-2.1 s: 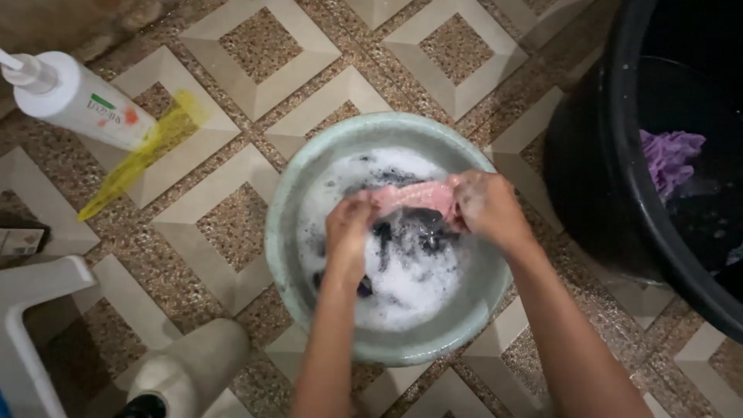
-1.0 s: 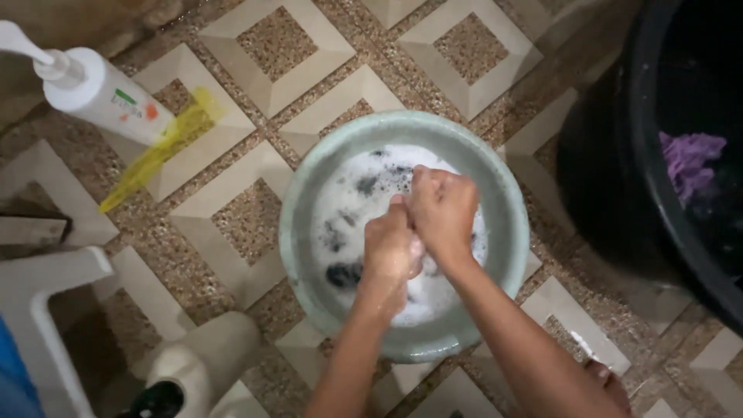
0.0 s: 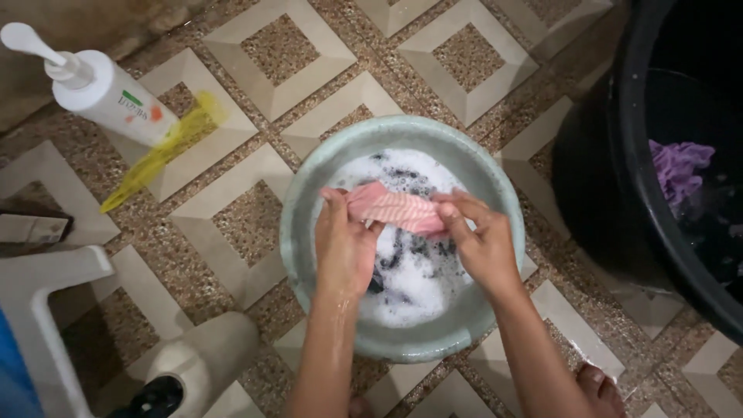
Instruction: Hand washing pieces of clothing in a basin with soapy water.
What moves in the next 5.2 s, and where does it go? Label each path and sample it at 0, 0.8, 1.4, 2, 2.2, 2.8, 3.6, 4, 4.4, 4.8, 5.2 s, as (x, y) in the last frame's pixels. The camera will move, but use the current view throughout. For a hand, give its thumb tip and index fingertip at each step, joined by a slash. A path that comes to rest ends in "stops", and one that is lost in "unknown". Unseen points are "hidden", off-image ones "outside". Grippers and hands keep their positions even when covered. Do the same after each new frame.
pink sock: (395, 209) hidden hidden (433, 214) (426, 205) (419, 229) hidden hidden hidden hidden hidden
black sock: hidden hidden hidden hidden hidden hidden hidden (420, 248) (407, 210) (435, 230) (406, 255)
left hand: (322, 192)/(357, 190) (407, 192)/(423, 226) (405, 185)/(414, 230) (421, 188)/(428, 220) (399, 212)/(386, 204) (407, 203)/(415, 194) (427, 195)/(424, 187) (420, 250)/(418, 238) (386, 188)/(397, 187) (404, 228)/(410, 235) (380, 209)/(396, 237)
right hand: (444, 209)/(433, 209) (418, 227)/(421, 236) (412, 225)/(414, 247) (456, 174)/(465, 183) (434, 232)/(430, 209) (416, 215)/(416, 186) (498, 174)/(484, 189) (568, 144)/(584, 122) (436, 216)/(437, 203) (475, 192)/(474, 176) (420, 231)/(423, 251)

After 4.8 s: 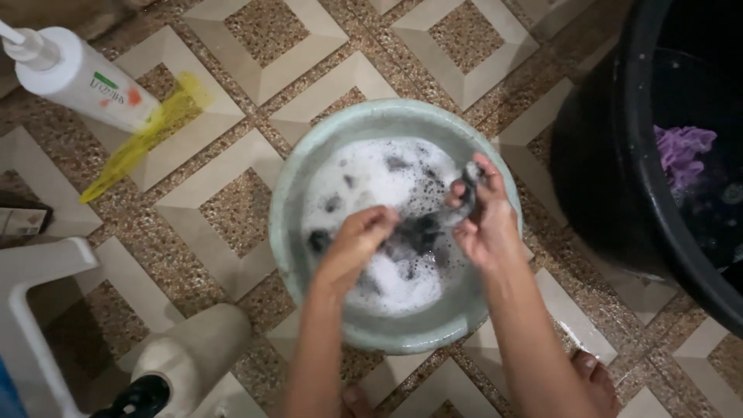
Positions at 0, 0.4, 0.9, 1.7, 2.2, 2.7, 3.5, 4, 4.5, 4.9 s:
black sock: (427, 223) (398, 250) (439, 242) (415, 226) (420, 215) (425, 226) (439, 234) (422, 243) (424, 248) (421, 241)
left hand: (395, 221)/(401, 228) (370, 202)/(387, 230) (420, 207)/(425, 230) (400, 224)/(402, 216) (421, 233)/(413, 213) (407, 215)/(415, 208) (402, 217)/(416, 218) (412, 257)/(394, 255) (411, 256)/(396, 247) (422, 254)/(407, 240)
right hand: (469, 184)/(467, 166) (412, 224)/(415, 245) (451, 178)/(449, 210) (430, 237)/(421, 217) (442, 224)/(442, 192) (447, 217)/(445, 213) (492, 199)/(462, 218) (444, 249)/(449, 250) (455, 241)/(445, 240) (449, 259)/(445, 239)

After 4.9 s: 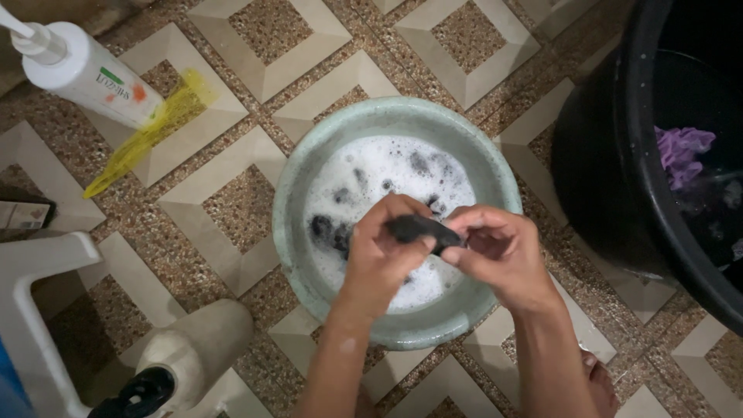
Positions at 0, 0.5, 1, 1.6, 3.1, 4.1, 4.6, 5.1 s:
black sock: (426, 233) (445, 234) (437, 210) (417, 242) (411, 257) (397, 233) (419, 224) (440, 215)
left hand: (427, 247)/(413, 232) (429, 230)/(429, 230) (427, 217)/(446, 202) (382, 214)/(389, 210) (407, 222)/(399, 218) (364, 203)/(391, 230) (398, 198)/(400, 241) (430, 187)/(431, 221)
right hand: (453, 252)/(449, 233) (483, 232)/(493, 234) (470, 207)/(478, 174) (401, 187)/(412, 217) (411, 253)/(415, 242) (372, 210)/(396, 217) (407, 226)/(413, 249) (453, 163)/(439, 188)

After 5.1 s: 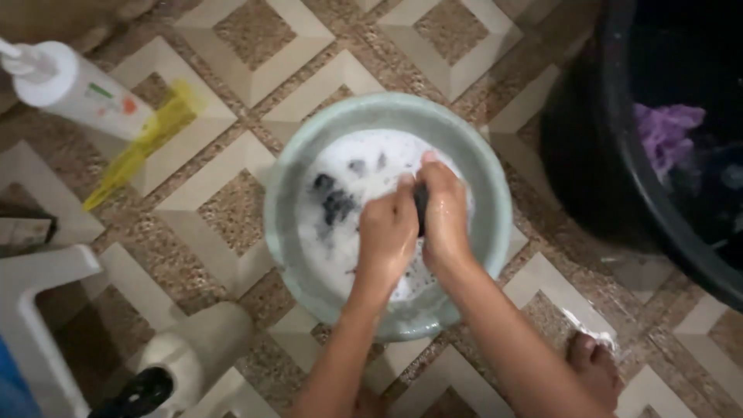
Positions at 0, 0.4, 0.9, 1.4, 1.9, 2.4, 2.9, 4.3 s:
black sock: (420, 207) (412, 201) hidden hidden hidden hidden hidden (635, 125)
black sock: hidden hidden hidden (358, 211) (383, 210) (386, 208) hidden (432, 252)
left hand: (409, 180)/(413, 214) (369, 176)/(351, 167) (406, 242)/(419, 231) (347, 218)/(348, 201) (329, 218)/(318, 186) (341, 195)/(369, 191) (374, 186)/(388, 220) (426, 227)/(430, 239)
right hand: (430, 155)/(418, 180) (403, 178)/(392, 178) (730, 65)/(670, 73) (371, 211)/(367, 193) (411, 176)/(410, 172) (410, 177)/(400, 191) (386, 230)/(385, 247) (445, 169)/(441, 191)

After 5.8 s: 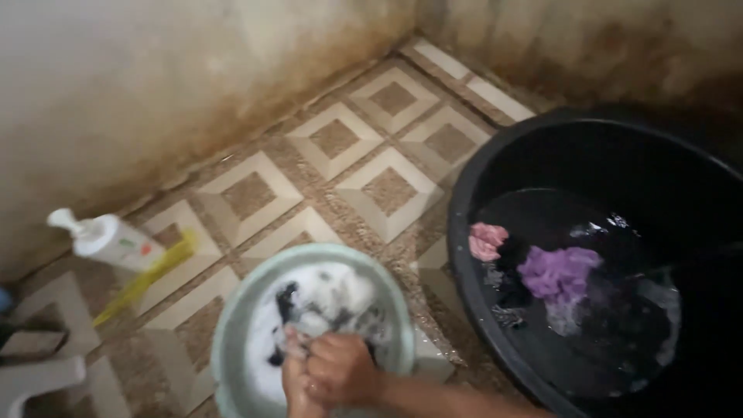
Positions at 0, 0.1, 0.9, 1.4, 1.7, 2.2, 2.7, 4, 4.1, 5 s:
black sock: (369, 352) (346, 365) (368, 357) (313, 348) (291, 332) hidden hidden (485, 279) stops
left hand: (301, 344)/(320, 336) (307, 375)/(325, 369) (357, 347)/(366, 349) (298, 342)/(322, 328) (266, 322)/(293, 310) (303, 325)/(323, 315) (350, 333)/(344, 311) (296, 366)/(267, 348) (298, 365)/(284, 348) (322, 339)/(322, 324)
right hand: (303, 376)/(320, 374) (315, 376)/(331, 373) (323, 320)/(342, 316) (293, 330)/(304, 340) (269, 332)/(257, 327) (298, 306)/(304, 326) (418, 257)/(420, 237) (306, 352)/(304, 343) (298, 354)/(307, 347) (310, 347)/(286, 345)

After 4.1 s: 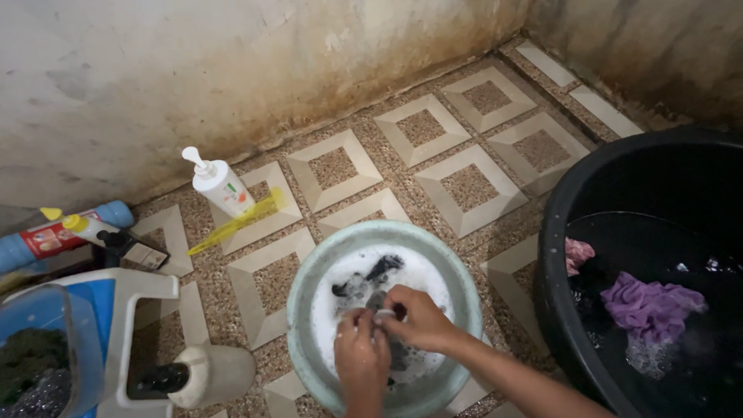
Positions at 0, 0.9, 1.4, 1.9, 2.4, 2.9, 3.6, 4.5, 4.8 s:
gray sock: (384, 323) (390, 316) (410, 314) (402, 303) (370, 313) (409, 328) (416, 312) (408, 311) (407, 308)
left hand: (378, 330)/(369, 311) (406, 313)/(408, 298) (388, 314)/(391, 311) (372, 305)/(382, 309) (334, 304)/(345, 290) (401, 322)/(396, 324) (405, 309)/(417, 322) (391, 280)/(404, 310) (389, 270)/(404, 299)
right hand: (381, 320)/(391, 315) (400, 315)/(378, 307) (400, 298)/(401, 309) (403, 308)/(405, 317) (424, 333)/(410, 303) (417, 314)/(415, 305) (411, 265)/(411, 291) (414, 303)/(419, 309) (403, 314)/(401, 308)

